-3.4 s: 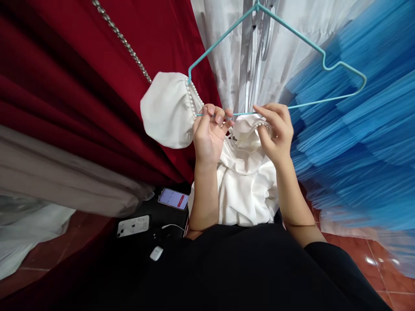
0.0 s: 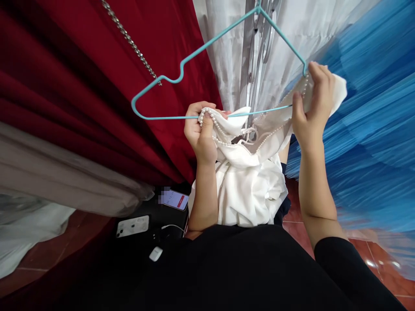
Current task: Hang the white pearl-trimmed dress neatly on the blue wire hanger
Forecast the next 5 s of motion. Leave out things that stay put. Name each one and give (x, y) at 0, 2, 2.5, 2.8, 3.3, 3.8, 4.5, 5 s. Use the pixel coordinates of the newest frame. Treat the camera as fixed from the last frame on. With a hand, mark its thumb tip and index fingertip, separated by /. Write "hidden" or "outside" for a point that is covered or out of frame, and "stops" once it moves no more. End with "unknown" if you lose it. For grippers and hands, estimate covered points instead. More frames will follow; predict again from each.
blue wire hanger: (246, 69) (262, 71) (261, 70) (259, 71) (252, 72) (250, 72) (248, 71) (253, 73)
left hand: (208, 109)/(210, 109) (189, 74)/(182, 51) (217, 105)/(231, 105) (214, 106)/(223, 122) (196, 99)/(210, 122) (199, 101)/(211, 123) (214, 112)/(221, 115) (202, 98)/(188, 72)
right hand: (300, 94)/(306, 68) (277, 118)/(268, 114) (277, 119)/(267, 114) (278, 118)/(272, 111) (349, 101)/(379, 99) (324, 68)/(338, 47) (251, 121)/(243, 114) (258, 119)/(251, 118)

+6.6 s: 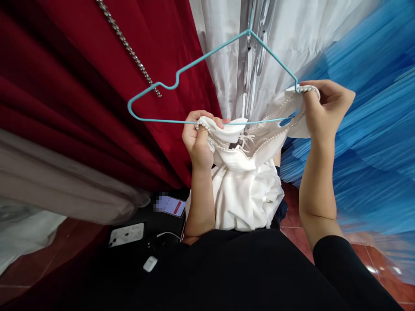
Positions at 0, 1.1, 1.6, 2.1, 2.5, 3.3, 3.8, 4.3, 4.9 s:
white pearl-trimmed dress: (243, 173) (241, 180) (236, 178) (239, 177) (241, 178) (242, 170) (243, 169) (239, 172) (237, 170)
blue wire hanger: (237, 84) (249, 85) (253, 85) (255, 84) (256, 85) (243, 84) (242, 83) (245, 85) (246, 83)
left hand: (205, 112)/(208, 118) (219, 124)/(221, 123) (155, 133)/(145, 127) (187, 91)/(171, 48) (234, 125)/(236, 120) (195, 108)/(199, 121) (195, 109)/(200, 121) (202, 110)/(205, 123) (190, 115)/(185, 113)
right hand: (310, 91)/(302, 83) (257, 128)/(248, 120) (257, 125)/(251, 119) (257, 125)/(251, 120) (258, 127)/(249, 120) (328, 118)/(347, 114) (320, 78)/(334, 58) (244, 132)/(240, 124) (249, 128)/(241, 121)

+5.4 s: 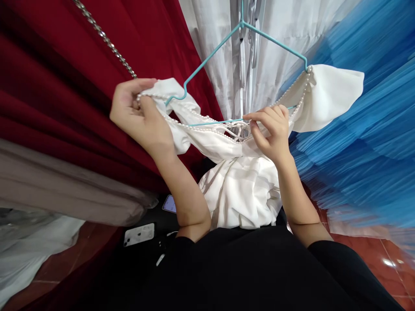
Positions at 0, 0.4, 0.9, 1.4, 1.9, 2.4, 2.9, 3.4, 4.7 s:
white pearl-trimmed dress: (238, 167) (238, 171) (238, 173) (242, 172) (242, 175) (239, 176) (236, 176) (242, 177) (242, 170)
blue wire hanger: (245, 79) (230, 79) (227, 79) (224, 77) (240, 77) (247, 78) (249, 77) (249, 78) (235, 78)
left hand: (148, 86)/(150, 87) (182, 124)/(173, 122) (205, 119)/(209, 119) (198, 117)/(198, 116) (207, 116)/(208, 116) (188, 127)/(183, 131) (155, 96)/(143, 88) (223, 118)/(235, 129) (202, 111)/(209, 126)
right hand: (254, 122)/(243, 120) (248, 126)/(235, 120) (252, 124)/(241, 113) (317, 65)/(312, 69) (275, 128)/(270, 125) (260, 117)/(256, 117) (260, 118)/(255, 118) (261, 119)/(255, 117) (275, 110)/(271, 116)

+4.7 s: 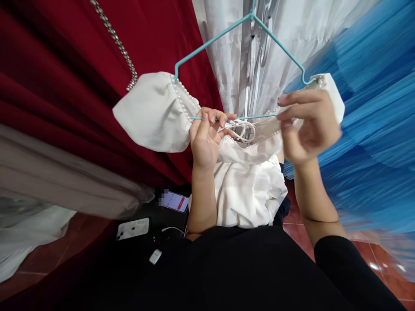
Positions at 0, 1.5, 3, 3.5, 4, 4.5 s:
left hand: (209, 107)/(214, 123) (175, 112)/(170, 112) (204, 113)/(209, 115) (207, 115)/(213, 117) (202, 112)/(211, 116) (214, 115)/(220, 119)
right hand: (285, 111)/(279, 117) (250, 125)/(241, 118) (315, 86)/(311, 83) (323, 82)/(327, 86) (336, 101)/(336, 111) (283, 129)/(289, 131)

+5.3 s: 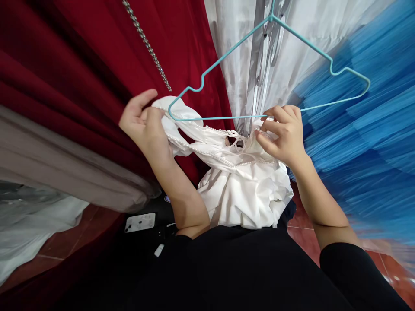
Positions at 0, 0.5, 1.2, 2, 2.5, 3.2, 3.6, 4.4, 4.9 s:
white pearl-trimmed dress: (241, 173) (246, 173) (250, 171) (251, 168) (251, 168) (249, 170) (247, 168) (243, 172) (251, 171)
blue wire hanger: (269, 74) (272, 74) (259, 74) (259, 74) (257, 73) (259, 76) (265, 74) (255, 75) (256, 72)
left hand: (158, 105)/(150, 94) (213, 97)/(229, 101) (222, 111)/(225, 118) (223, 112)/(226, 120) (221, 111)/(225, 119) (228, 117)/(230, 119) (210, 110)/(194, 101) (207, 119)/(201, 115) (223, 112)/(224, 112)
right hand: (258, 131)/(263, 136) (259, 130)/(263, 134) (344, 107)/(345, 116) (321, 75)/(325, 78) (346, 80)/(351, 82) (253, 120)/(247, 115) (260, 118)/(248, 117) (259, 119)/(244, 118) (290, 101)/(307, 74)

